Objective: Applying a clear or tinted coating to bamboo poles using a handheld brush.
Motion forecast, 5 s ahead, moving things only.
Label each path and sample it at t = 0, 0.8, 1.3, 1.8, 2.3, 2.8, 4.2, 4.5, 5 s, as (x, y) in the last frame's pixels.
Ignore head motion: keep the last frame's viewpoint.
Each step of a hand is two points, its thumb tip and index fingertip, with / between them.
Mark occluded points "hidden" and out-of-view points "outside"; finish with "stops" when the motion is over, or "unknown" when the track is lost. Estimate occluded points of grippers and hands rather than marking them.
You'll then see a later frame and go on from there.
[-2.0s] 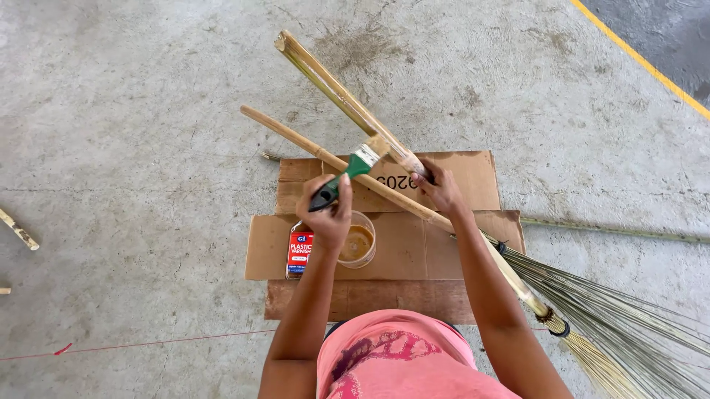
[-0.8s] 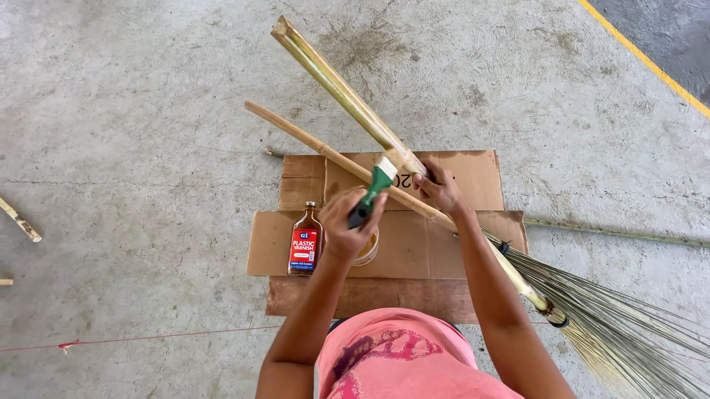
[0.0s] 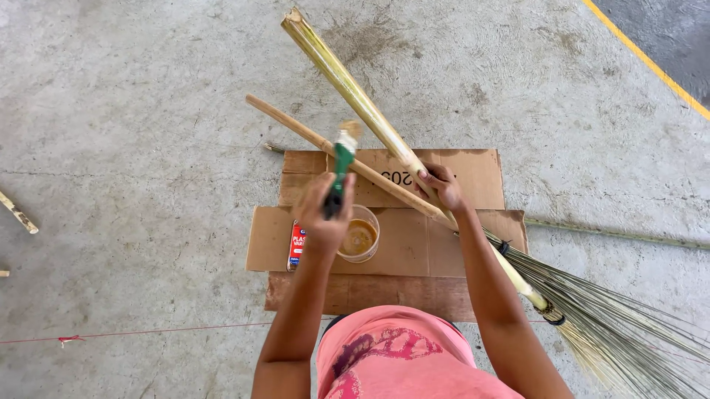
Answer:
green-handled paintbrush: (343, 164) (362, 232) (338, 224) (320, 225) (311, 210) (333, 176) (375, 166) (383, 176) (374, 170)
left hand: (352, 179)/(337, 178) (357, 232)/(360, 228) (328, 214)/(327, 216) (292, 215)/(298, 218) (282, 203)/(288, 206) (304, 180)/(307, 179) (382, 176)/(376, 174) (385, 187)/(380, 183) (373, 182)/(368, 177)
right hand: (420, 169)/(411, 172) (422, 171)/(415, 171) (424, 171)/(417, 172) (417, 183)/(417, 173) (413, 181)/(418, 163) (413, 186)/(416, 164) (413, 184)/(420, 165) (415, 181)/(420, 164) (417, 174)/(417, 161)

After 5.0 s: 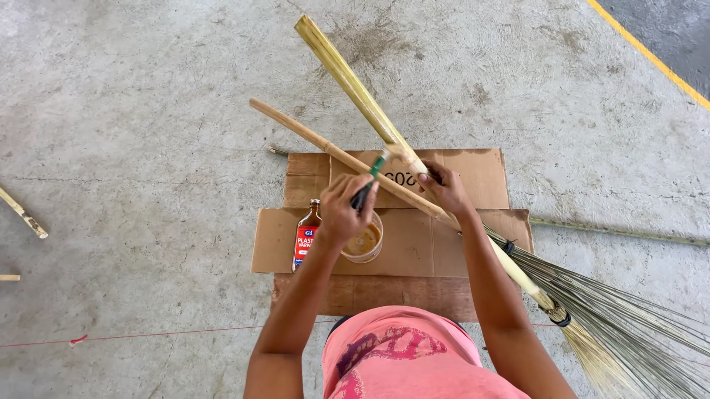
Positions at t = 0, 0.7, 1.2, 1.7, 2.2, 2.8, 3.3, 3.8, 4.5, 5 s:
green-handled paintbrush: (375, 172) (373, 178) (380, 187) (385, 182) (373, 184) (387, 188) (382, 189) (393, 186) (392, 176) (375, 155)
left hand: (374, 184)/(369, 179) (369, 189)/(365, 186) (374, 196)/(371, 192) (380, 197)/(377, 193) (375, 202)/(372, 198) (385, 208)/(382, 200) (382, 205)/(379, 199) (392, 200)/(388, 194) (391, 182)/(385, 176) (373, 160)/(368, 156)
right hand: (419, 175)/(419, 163) (414, 188)/(421, 164) (417, 180)/(421, 165) (425, 174)/(424, 160) (429, 169)/(424, 157) (430, 172)/(428, 159) (433, 171)/(428, 159) (421, 183)/(423, 167) (414, 189)/(419, 171) (411, 194)/(421, 171)

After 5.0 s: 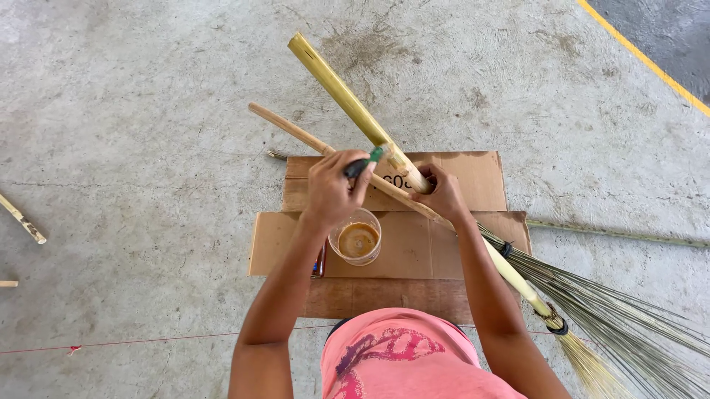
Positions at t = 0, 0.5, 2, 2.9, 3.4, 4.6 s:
green-handled paintbrush: (371, 158) (300, 111) (360, 167) (328, 184) (349, 228) (301, 200)
broom with thick yellow-green bamboo handle: (433, 197) (436, 193) (430, 193) (423, 208) (422, 205) (419, 199)
left hand: (369, 163)/(364, 159) (303, 125)/(292, 119) (358, 183)/(349, 173) (320, 199)/(314, 192) (352, 226)/(347, 223) (272, 197)/(277, 198)
right hand: (408, 196)/(418, 173) (412, 188)/(418, 168) (398, 185)/(405, 162) (420, 217)/(427, 205) (412, 211)/(428, 199) (416, 210)/(427, 201)

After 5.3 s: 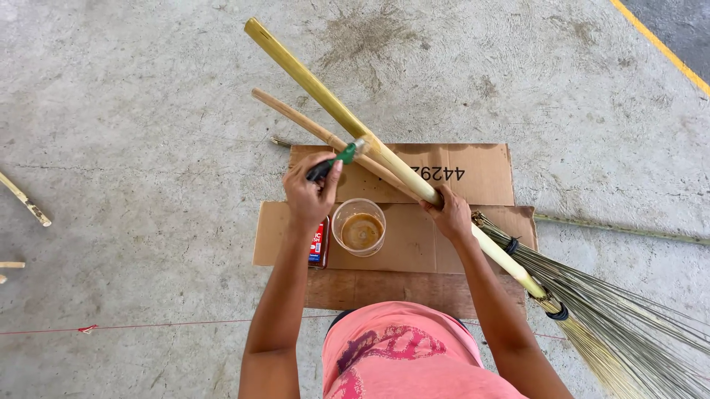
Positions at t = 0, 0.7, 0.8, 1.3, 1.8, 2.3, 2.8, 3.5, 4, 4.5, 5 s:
green-handled paintbrush: (342, 158) (348, 156) (343, 153) (347, 162) (350, 164) (358, 167) (363, 170) (341, 157) (347, 163) (361, 171) (365, 172)
left hand: (340, 162)/(334, 159) (349, 164)/(344, 160) (345, 165)/(339, 159) (346, 170)/(341, 167) (346, 175)/(342, 172) (356, 176)/(349, 170) (357, 181)/(352, 175) (343, 171)/(337, 164) (348, 175)/(341, 169) (359, 181)/(354, 176) (364, 180)/(359, 175)
right hand: (419, 201)/(435, 192) (426, 192)/(433, 182) (426, 190)/(432, 181) (417, 198)/(431, 180) (419, 192)/(428, 176) (423, 186)/(428, 172) (416, 193)/(429, 175) (422, 188)/(429, 171) (423, 186)/(426, 175) (415, 196)/(426, 176) (417, 194)/(427, 174)

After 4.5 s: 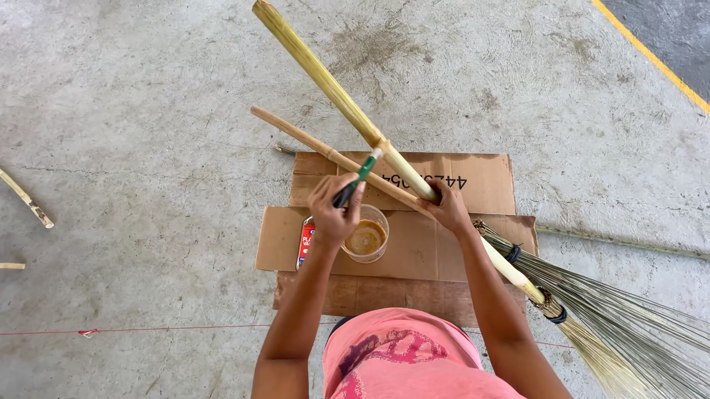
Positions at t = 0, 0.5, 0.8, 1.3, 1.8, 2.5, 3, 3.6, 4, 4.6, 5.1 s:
green-handled paintbrush: (363, 173) (367, 174) (352, 161) (360, 163) (362, 161) (381, 174) (363, 163) (361, 160) (371, 164) (368, 166) (367, 171)
left hand: (361, 183)/(356, 178) (366, 181)/(361, 178) (357, 171)/(350, 167) (365, 171)/(359, 167) (368, 167)/(362, 164) (382, 177)/(377, 176) (369, 169)/(361, 166) (365, 168)/(360, 166) (375, 171)/(370, 168) (372, 173)/(366, 170) (369, 180)/(364, 177)

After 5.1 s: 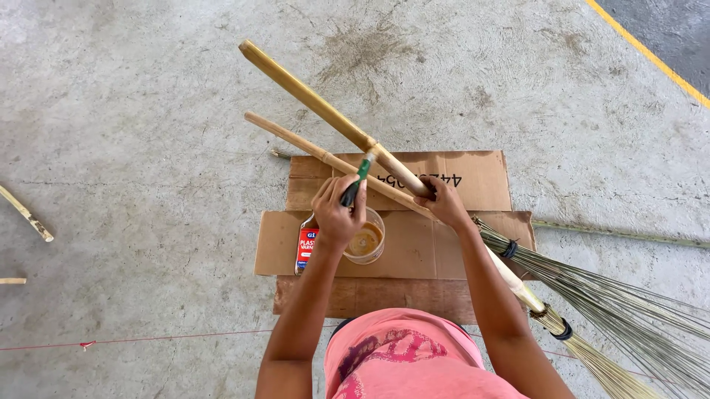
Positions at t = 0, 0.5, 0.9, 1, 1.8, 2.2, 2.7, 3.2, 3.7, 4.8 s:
green-handled paintbrush: (362, 173) (361, 173) (359, 166) (361, 169) (364, 176) (351, 164) (342, 156) (372, 181) (367, 179) (347, 193)
left hand: (365, 182)/(359, 179) (362, 177)/(357, 177) (365, 172)/(357, 169) (363, 173)/(356, 171) (365, 179)/(359, 178) (352, 168)/(346, 164) (343, 158)/(334, 158) (376, 180)/(360, 177) (374, 181)/(360, 183) (347, 180)/(336, 188)
right hand: (414, 198)/(420, 177) (410, 201)/(419, 177) (410, 202)/(419, 180) (414, 198)/(420, 179) (407, 206)/(411, 186) (410, 206)/(417, 196) (418, 204)/(422, 184) (414, 205)/(419, 188) (412, 206)/(415, 190) (417, 203)/(421, 176)

